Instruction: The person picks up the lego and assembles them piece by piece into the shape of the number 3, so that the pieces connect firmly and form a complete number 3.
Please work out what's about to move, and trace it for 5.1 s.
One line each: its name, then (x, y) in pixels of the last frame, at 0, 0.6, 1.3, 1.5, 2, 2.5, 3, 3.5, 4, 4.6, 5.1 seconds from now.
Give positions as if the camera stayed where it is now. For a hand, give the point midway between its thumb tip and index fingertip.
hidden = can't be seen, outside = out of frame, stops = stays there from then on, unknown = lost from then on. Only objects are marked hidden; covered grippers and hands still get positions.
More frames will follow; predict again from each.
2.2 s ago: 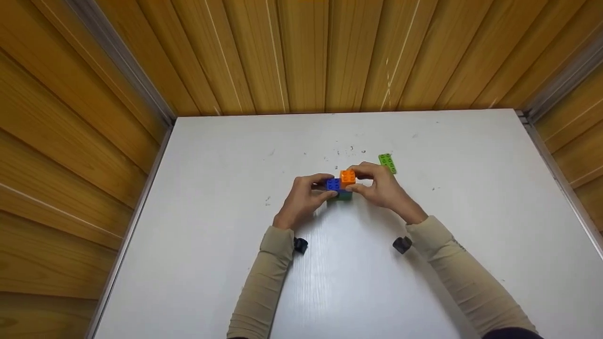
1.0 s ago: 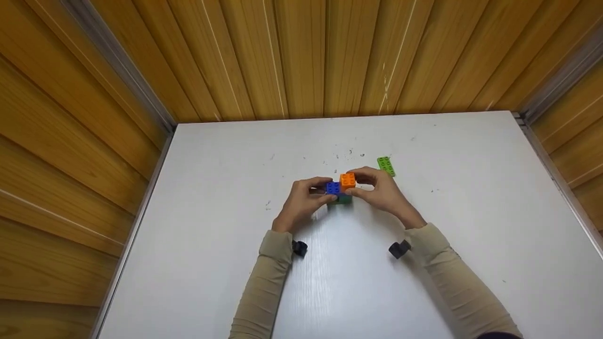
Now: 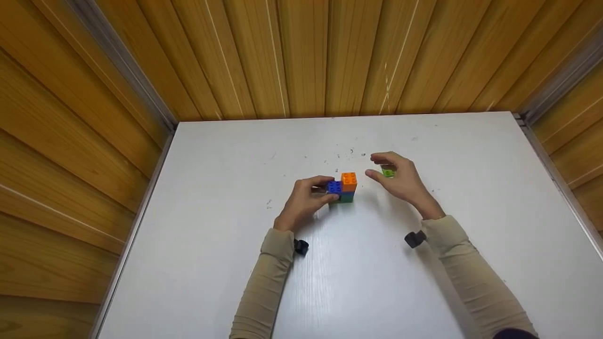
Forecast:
lime green flat lego plate: (387, 170) (387, 170) (387, 165) (387, 166) (387, 165) (387, 166) (386, 163) (381, 159) (376, 158) (366, 158) (359, 161)
right hand: (373, 167) (387, 164) (391, 168) (391, 168) (393, 170) (393, 170) (393, 167) (388, 162) (383, 162) (374, 163) (367, 166)

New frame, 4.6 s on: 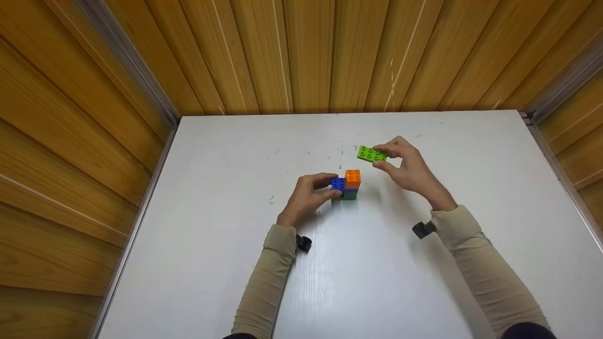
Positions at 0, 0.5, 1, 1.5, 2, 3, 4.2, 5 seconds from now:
lime green flat lego plate: (372, 154) (365, 157) (359, 161) (354, 163) (351, 166) (348, 172) stops
right hand: (378, 160) (371, 163) (365, 166) (360, 169) (356, 171) (354, 175) stops

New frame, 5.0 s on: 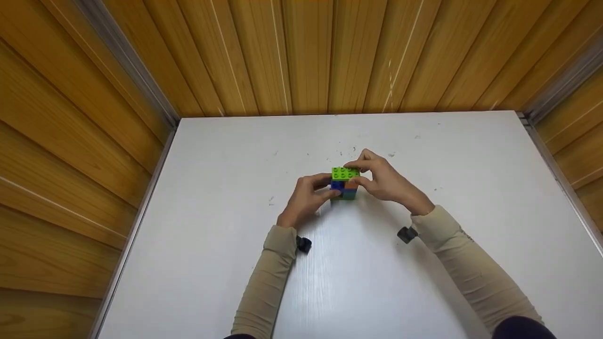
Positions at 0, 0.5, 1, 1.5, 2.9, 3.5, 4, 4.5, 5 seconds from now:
right hand: (351, 178) (350, 179) (351, 179) (351, 179) (359, 179) (358, 184) stops

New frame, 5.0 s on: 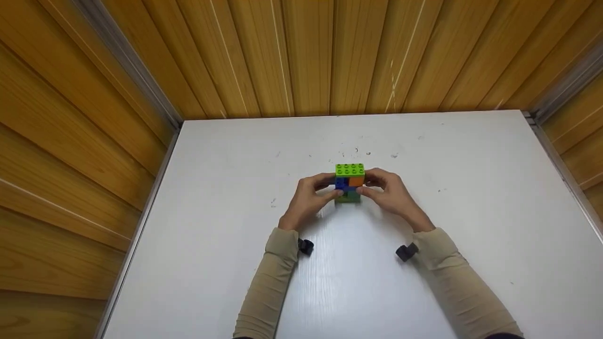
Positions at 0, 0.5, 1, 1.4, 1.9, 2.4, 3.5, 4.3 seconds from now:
blue, orange and green lego assembly: (350, 187) (353, 184) (352, 182) (351, 181) (352, 177) stops
lime green flat lego plate: (350, 169) (353, 163) (352, 159) stops
right hand: (362, 186) (365, 182) (365, 181) (365, 178) (366, 175) stops

